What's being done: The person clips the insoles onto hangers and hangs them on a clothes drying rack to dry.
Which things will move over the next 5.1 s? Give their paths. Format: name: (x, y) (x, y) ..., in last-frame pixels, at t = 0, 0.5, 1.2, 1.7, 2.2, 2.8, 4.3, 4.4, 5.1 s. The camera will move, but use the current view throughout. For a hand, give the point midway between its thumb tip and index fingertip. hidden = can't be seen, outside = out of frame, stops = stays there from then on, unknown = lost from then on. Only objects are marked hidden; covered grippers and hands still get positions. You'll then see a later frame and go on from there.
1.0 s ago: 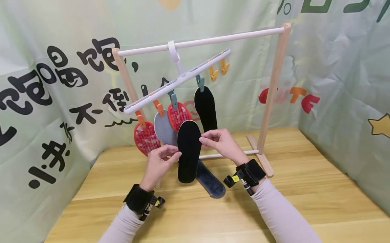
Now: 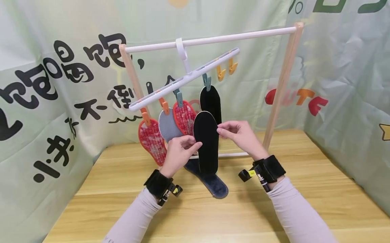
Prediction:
black insole: (207, 143) (214, 137) (217, 133) (221, 133) (222, 132) (223, 131) stops
left hand: (203, 145) (210, 139) (214, 135) (218, 134) (219, 133) (220, 132) (219, 130) stops
right hand: (221, 130) (228, 112) (228, 78) (226, 71) (226, 70) (223, 74) (222, 78) stops

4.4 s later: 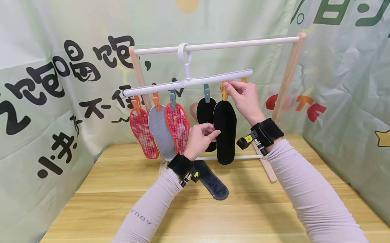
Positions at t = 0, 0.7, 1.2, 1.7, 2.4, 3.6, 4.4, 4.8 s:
black insole: (225, 132) (226, 130) (227, 129) (227, 128) (226, 126) (224, 112) stops
left hand: (222, 132) (223, 131) (223, 130) (222, 128) (221, 127) (217, 132) (216, 138) (214, 141)
right hand: (226, 82) (226, 83) (226, 83) (226, 83) (225, 85) (234, 94) (239, 99) (239, 104)

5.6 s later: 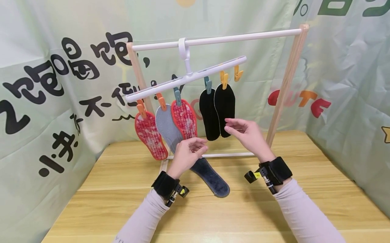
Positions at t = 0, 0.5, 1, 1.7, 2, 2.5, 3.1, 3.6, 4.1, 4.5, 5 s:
dark blue-gray plush insole: (210, 176) (210, 176) (210, 176) (210, 176) (210, 176) (209, 175) (209, 174) (207, 179) (207, 186) (206, 186) (206, 189)
left hand: (211, 146) (210, 150) (210, 154) (207, 159) (205, 160) (201, 165) (197, 168) (196, 171) (199, 175) (192, 173) (195, 175)
right hand: (229, 124) (223, 139) (219, 148) (216, 160) (216, 161) (214, 164) (213, 171) stops

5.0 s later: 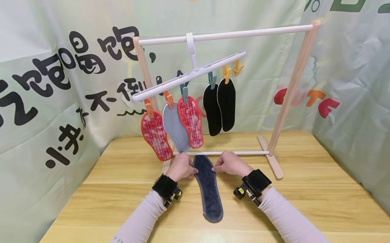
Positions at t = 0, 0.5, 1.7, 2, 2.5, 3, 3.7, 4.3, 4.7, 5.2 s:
dark blue-gray plush insole: (208, 188) (207, 191) (208, 192) (208, 191) (210, 188) (211, 185) (211, 184) (212, 182) stops
left hand: (198, 174) (200, 176) (204, 174) (204, 175) (205, 176) (206, 177) (206, 176) (206, 173) stops
right hand: (218, 172) (220, 174) (219, 175) (219, 174) (221, 172) (221, 170) (222, 169) (223, 167) stops

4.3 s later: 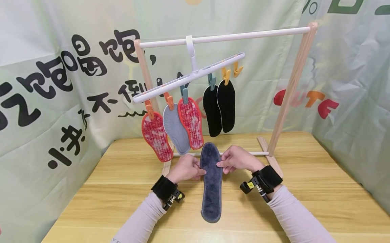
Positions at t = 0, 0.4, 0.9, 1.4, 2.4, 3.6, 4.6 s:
dark blue-gray plush insole: (212, 182) (213, 181) (214, 180) (215, 178) (218, 174) (230, 151) (236, 135)
left hand: (206, 174) (207, 173) (208, 172) (210, 171) (213, 168) (226, 148) (234, 134)
right hand: (223, 168) (224, 167) (225, 166) (226, 164) (228, 160) (246, 100) (246, 64)

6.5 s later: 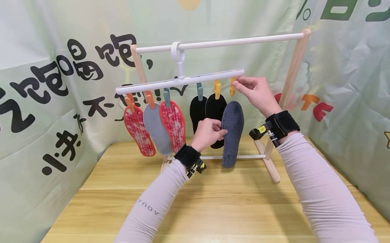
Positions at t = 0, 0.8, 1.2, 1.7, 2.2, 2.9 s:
dark blue-gray plush insole: (232, 134) (231, 132) (232, 130) (232, 129) (233, 127) (233, 122)
left hand: (229, 133) (229, 130) (229, 129) (229, 128) (229, 126) (230, 123)

